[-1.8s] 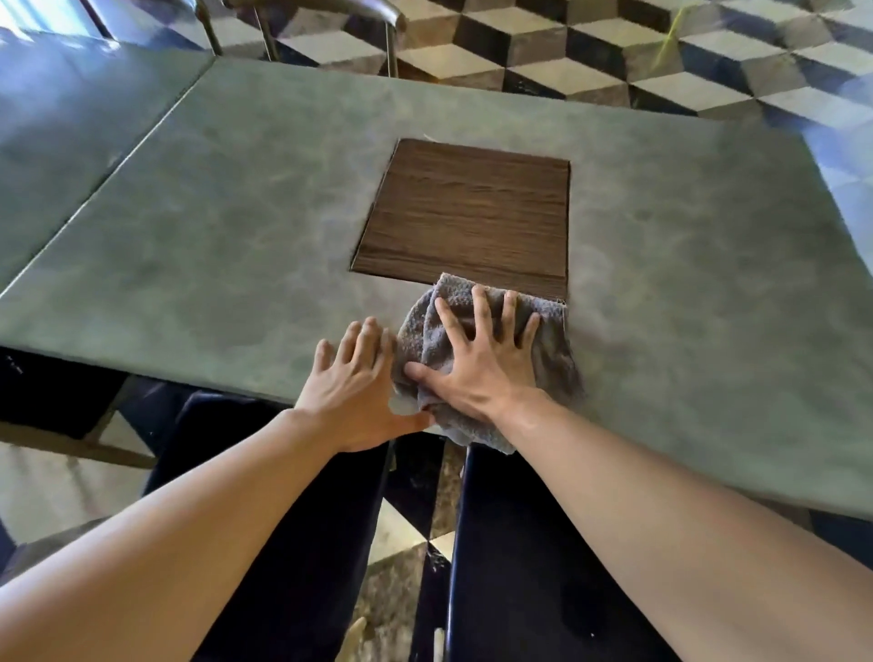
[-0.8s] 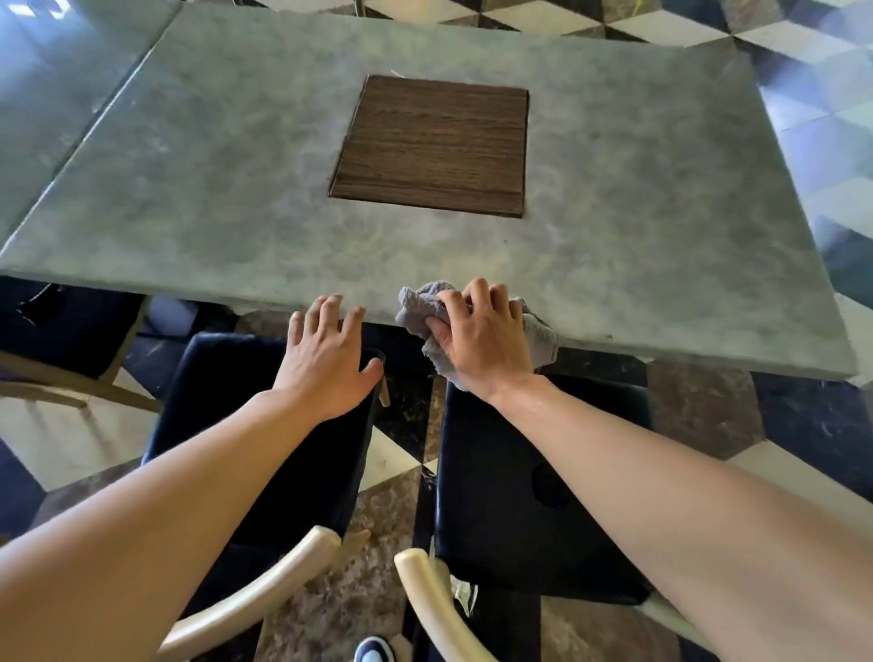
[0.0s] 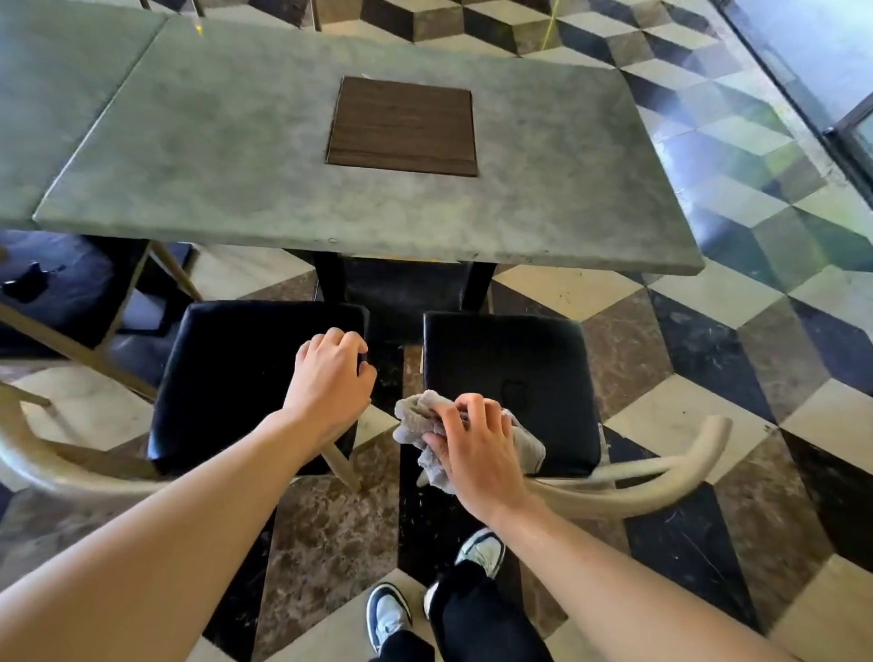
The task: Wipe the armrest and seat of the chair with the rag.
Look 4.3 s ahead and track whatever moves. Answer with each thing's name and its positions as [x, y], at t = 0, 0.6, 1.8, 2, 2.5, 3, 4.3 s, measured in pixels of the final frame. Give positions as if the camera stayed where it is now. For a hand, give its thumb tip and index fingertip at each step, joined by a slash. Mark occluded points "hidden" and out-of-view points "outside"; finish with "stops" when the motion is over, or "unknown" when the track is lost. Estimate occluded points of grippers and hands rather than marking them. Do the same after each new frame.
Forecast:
gray cloth rag: [461, 440] [446, 426] [683, 465] [678, 469] [698, 452] [699, 445] [680, 464]
left hand: [367, 358]/[364, 344] [387, 374]/[399, 372] [607, 455]/[577, 474] [604, 446]/[590, 475] [601, 447]/[584, 485] [592, 453]/[586, 486] [602, 444]/[593, 481]
right hand: [430, 430]/[440, 406] [411, 435]/[425, 391] [664, 459]/[672, 467] [658, 467]/[656, 478] [689, 447]/[689, 457] [678, 437]/[691, 460] [668, 470]/[658, 478]

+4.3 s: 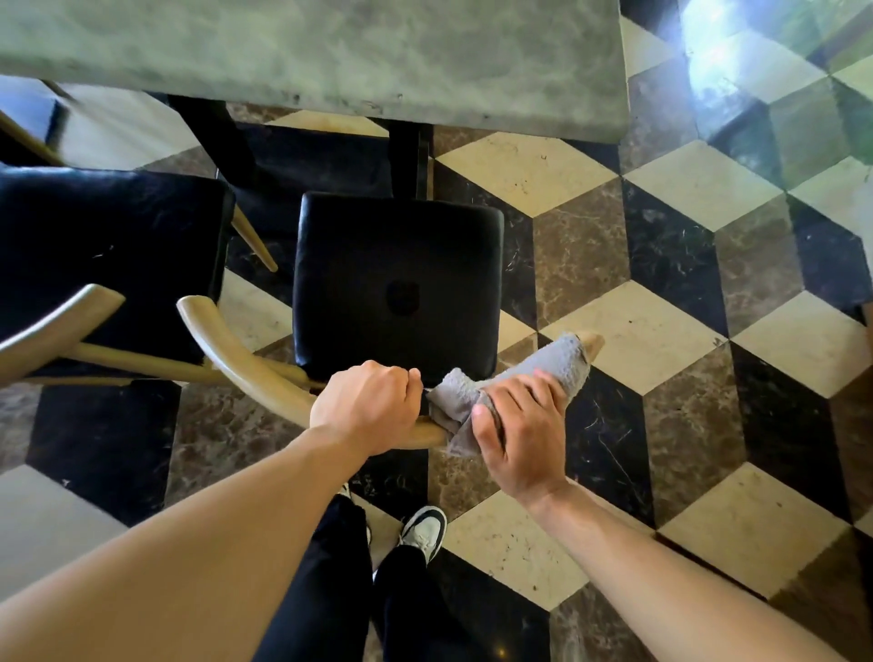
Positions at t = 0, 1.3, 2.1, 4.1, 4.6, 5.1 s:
gray cloth rag: [509, 390] [348, 428] [505, 413] hidden hidden [296, 387]
left hand: [415, 364]/[393, 407] [277, 304]/[252, 338] [282, 312]/[253, 350] [167, 333]/[193, 358] unknown
right hand: [485, 398]/[487, 405] [299, 371]/[310, 403] [452, 393]/[479, 405] unknown

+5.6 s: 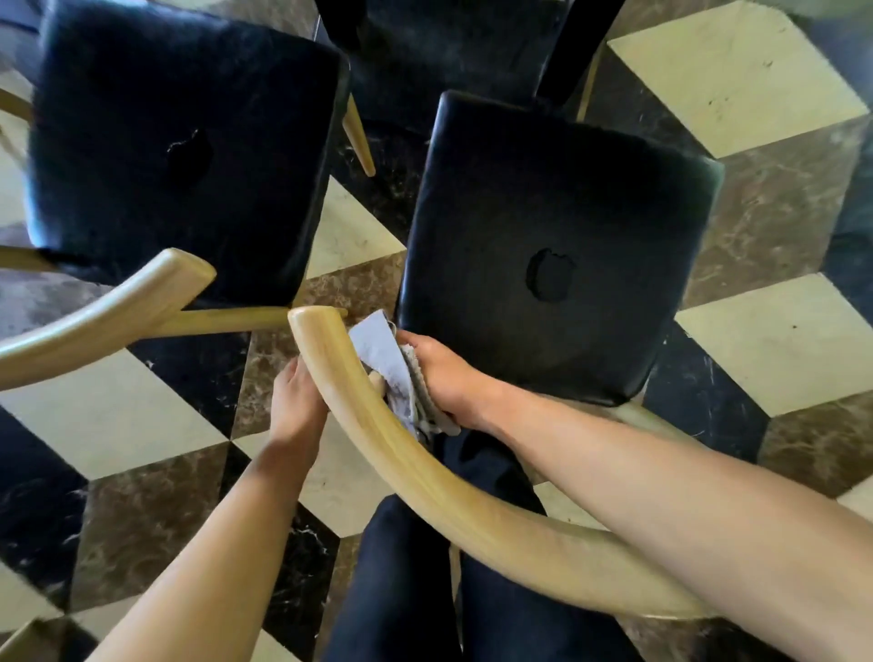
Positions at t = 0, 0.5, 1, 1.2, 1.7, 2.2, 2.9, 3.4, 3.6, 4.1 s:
gray cloth rag: [400, 377] [438, 451] [749, 543] [781, 504] [627, 427] [755, 495] [726, 478] [651, 430] [607, 365] [679, 311]
left hand: [336, 366]/[343, 366] [299, 433]/[341, 455] [464, 487]/[468, 480] [515, 473]/[540, 481] [559, 449]/[581, 463] [564, 440]/[580, 453] [484, 459]/[486, 460] [388, 429]/[389, 432] [309, 380]/[332, 394] [595, 242]/[596, 287]
right hand: [379, 351]/[357, 361] [445, 453]/[409, 433] [724, 521]/[754, 539] [806, 520]/[726, 503] [633, 433]/[630, 440] [752, 509]/[735, 516] [742, 502]/[704, 491] [647, 434]/[628, 439] [585, 368]/[570, 369] [674, 303]/[653, 253]

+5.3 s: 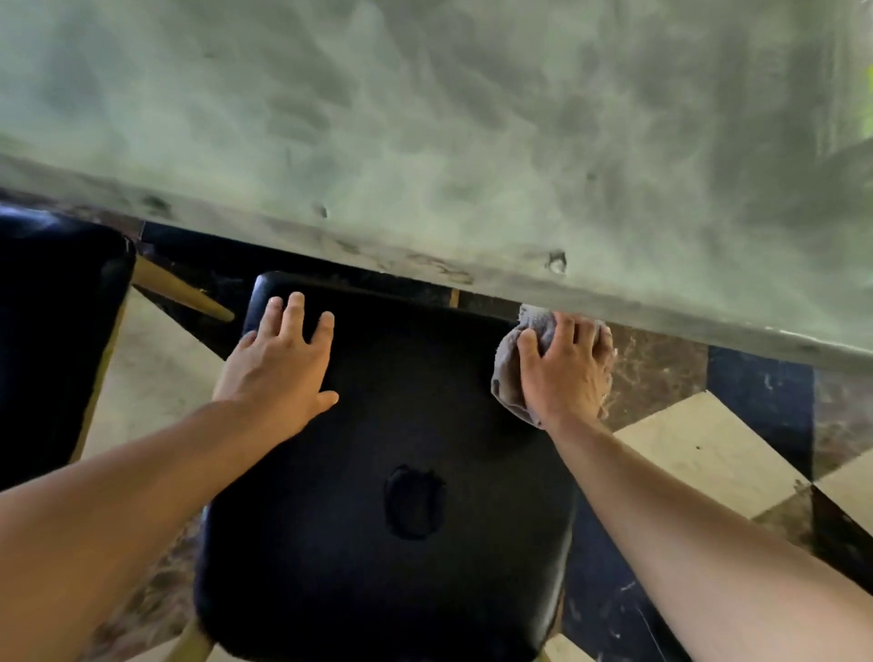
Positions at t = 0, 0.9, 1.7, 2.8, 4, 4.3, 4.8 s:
gray cloth rag: [543, 362] [568, 365] [475, 344] [279, 324] [284, 367] [398, 392] [399, 385]
left hand: [342, 390]/[324, 302] [378, 394]/[324, 306] [246, 371]/[233, 359] [188, 393]/[228, 419] [140, 415]/[167, 431] [179, 400]/[205, 424] [241, 393]/[252, 419]
right hand: [527, 332]/[553, 320] [574, 335]/[585, 336] [457, 317]/[469, 306] [267, 350]/[250, 320] [251, 396]/[254, 349] [397, 420]/[374, 384] [363, 393]/[382, 353]

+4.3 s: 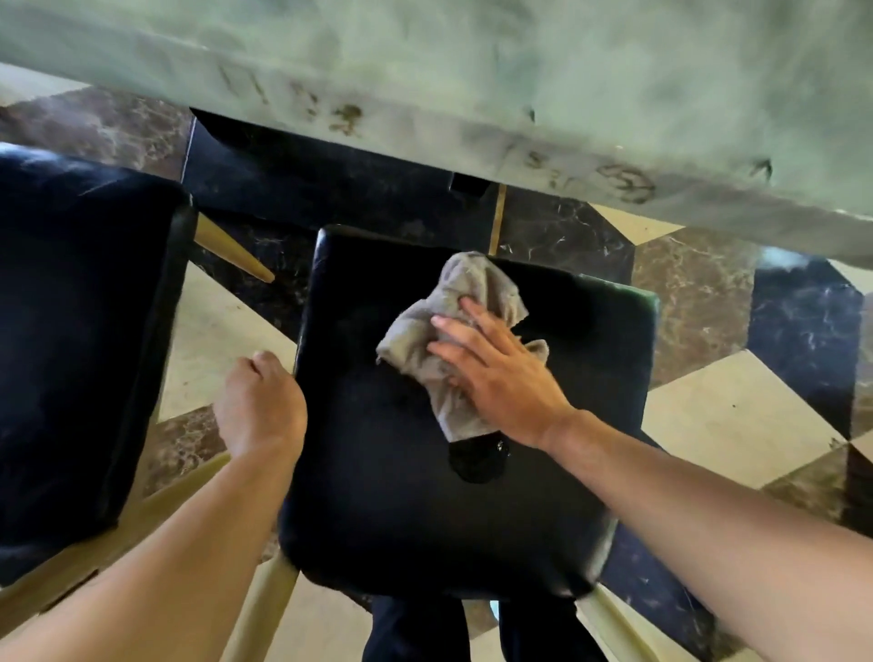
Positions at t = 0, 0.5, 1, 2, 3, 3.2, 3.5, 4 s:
gray cloth rag: [461, 344] [463, 337] [544, 368] [624, 375] [495, 442] [454, 416] [428, 472] [438, 395]
left hand: [253, 351]/[276, 375] [315, 343]/[323, 370] [415, 355]/[422, 393] [480, 396]/[486, 431] [416, 406]/[418, 441] [356, 379]/[355, 406] [308, 377]/[290, 386] [271, 371]/[275, 381]
right hand: [460, 372]/[437, 337] [428, 345]/[445, 305] [538, 394]/[525, 356] [615, 376]/[623, 333] [461, 485]/[439, 439] [419, 454]/[401, 408] [421, 518]/[388, 486] [406, 417]/[399, 373]

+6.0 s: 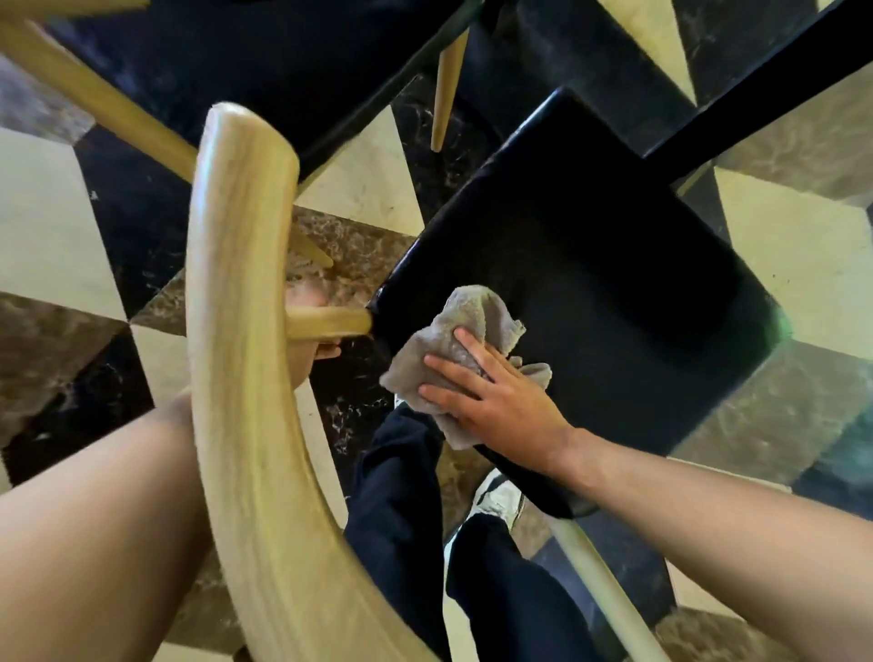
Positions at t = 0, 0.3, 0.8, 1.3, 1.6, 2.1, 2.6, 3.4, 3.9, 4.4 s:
gray cloth rag: [461, 364] [452, 331] [458, 373] [521, 318] [489, 339] [573, 445] [511, 434] [738, 321] [753, 321] [581, 426]
left hand: [318, 307]/[336, 321] [342, 358]/[357, 374] [380, 377]/[383, 410] [391, 415]/[403, 447] [402, 434]/[420, 466] [455, 460]/[476, 492] [450, 474]/[463, 512] [520, 458]/[528, 498] [556, 440]/[560, 470] [527, 433]/[541, 462]
right hand: [460, 404]/[429, 380] [432, 362]/[413, 319] [446, 424]/[425, 398] [503, 344]/[489, 300] [474, 380]/[452, 337] [581, 491]/[552, 473] [495, 480]/[477, 449] [720, 318]/[728, 296] [763, 317]/[780, 298] [564, 471]/[546, 438]

